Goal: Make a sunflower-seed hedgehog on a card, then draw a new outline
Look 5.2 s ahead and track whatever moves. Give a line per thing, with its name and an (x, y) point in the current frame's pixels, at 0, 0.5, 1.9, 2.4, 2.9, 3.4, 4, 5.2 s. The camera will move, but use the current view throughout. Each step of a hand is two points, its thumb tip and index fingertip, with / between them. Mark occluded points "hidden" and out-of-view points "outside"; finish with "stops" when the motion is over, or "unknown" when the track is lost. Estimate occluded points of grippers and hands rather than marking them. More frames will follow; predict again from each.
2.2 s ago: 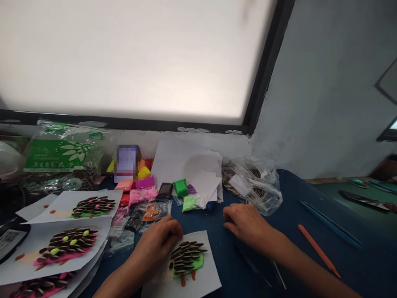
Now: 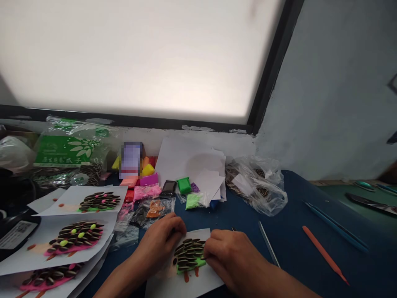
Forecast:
right hand: (209, 254)/(212, 266) (206, 258)/(207, 266) (233, 230)/(230, 235) (239, 227)/(238, 234) (215, 245)/(213, 253) (213, 252)/(211, 258) (212, 253)/(212, 264) (235, 218)/(224, 204)

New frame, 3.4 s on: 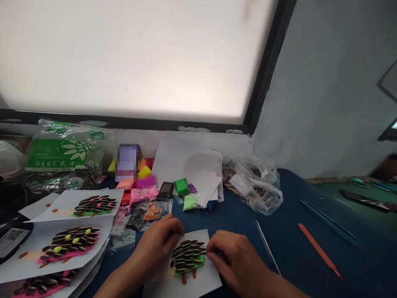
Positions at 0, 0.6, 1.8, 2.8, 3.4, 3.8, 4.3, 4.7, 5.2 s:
clear plastic bag of sunflower seeds: (252, 184) (252, 184) (252, 184) (253, 184) (254, 189) (253, 185) (260, 193) (254, 192) (256, 195)
right hand: (210, 252)/(208, 259) (210, 253)/(209, 264) (232, 217)/(221, 204) (261, 200)/(253, 201) (252, 204)/(243, 208) (251, 191)/(251, 180) (246, 197)/(235, 195) (248, 200)/(245, 193) (251, 196)/(246, 197)

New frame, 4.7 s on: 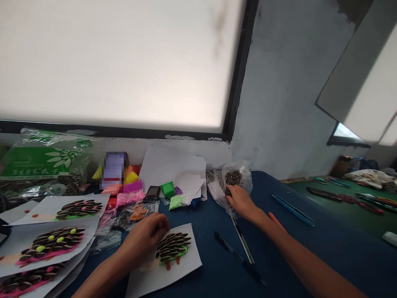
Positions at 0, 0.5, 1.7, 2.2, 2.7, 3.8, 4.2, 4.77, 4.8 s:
right hand: (228, 196)/(226, 191) (229, 191)/(226, 193) (209, 222)/(208, 227) (211, 215)/(206, 218) (210, 217)/(207, 219) (206, 218)/(200, 223) (201, 237)/(194, 242) (209, 219)/(204, 221) (209, 218)/(205, 221)

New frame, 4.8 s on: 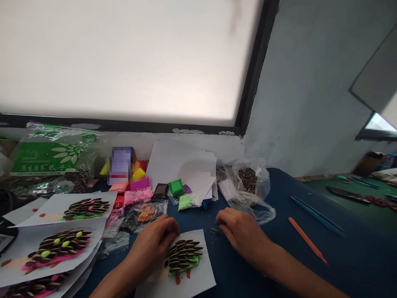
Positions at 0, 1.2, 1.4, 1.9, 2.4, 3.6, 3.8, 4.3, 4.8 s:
striped sunflower seed: hidden hidden (213, 231) (212, 239) (212, 239) (199, 254) (198, 255) (197, 258) (195, 260)
right hand: (223, 224)/(218, 226) (221, 229)/(217, 237) (218, 230)/(215, 236) (217, 236)/(212, 244) (218, 238)/(213, 246) (211, 256)/(209, 265) (209, 255)/(210, 268) (209, 260)/(209, 272) (210, 256)/(208, 266)

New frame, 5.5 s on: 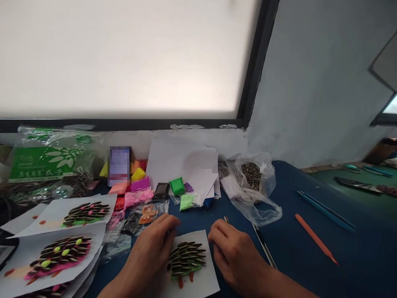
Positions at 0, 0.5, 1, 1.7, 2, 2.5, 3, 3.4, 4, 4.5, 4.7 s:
left hand: (173, 227)/(179, 231) (174, 238)/(180, 227) (177, 283)/(180, 230) (167, 254)/(169, 226) (167, 252)/(170, 232) (164, 247)/(167, 231) (165, 250)/(168, 234) (169, 250)/(173, 247) (167, 250)/(173, 248) (167, 250)/(173, 250) (168, 250)/(173, 251)
right hand: (218, 245)/(208, 246) (216, 238)/(212, 250) (220, 244)/(209, 246) (215, 239)/(206, 245) (214, 239)/(212, 248) (222, 240)/(204, 234) (223, 240)/(203, 237) (224, 240)/(207, 247) (220, 238)/(213, 253) (228, 242)/(209, 247) (227, 242)/(210, 247)

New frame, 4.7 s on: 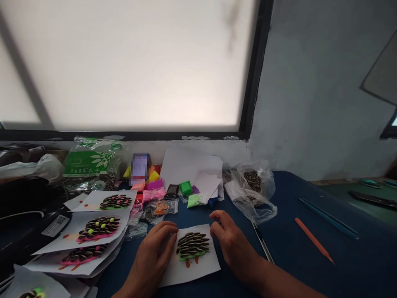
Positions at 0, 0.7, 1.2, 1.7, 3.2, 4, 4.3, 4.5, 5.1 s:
light green clay packet: (195, 200) (195, 200) (195, 200) (195, 199) (174, 225) (177, 230) (175, 230) (175, 231) (172, 234)
left hand: (177, 232)/(181, 237) (173, 233)/(180, 230) (174, 235)/(181, 231) (174, 232)/(182, 231) (172, 213)/(175, 211) (177, 221)/(181, 220) (180, 224)/(182, 223) (181, 228)/(182, 225) (186, 228)/(186, 229)
right hand: (227, 233)/(212, 237) (227, 235)/(213, 240) (212, 221)/(212, 233) (204, 199)/(208, 209) (187, 219)/(189, 223) (192, 222)/(185, 229) (181, 229)/(182, 232) (182, 232)/(180, 233) (183, 232)/(181, 236)

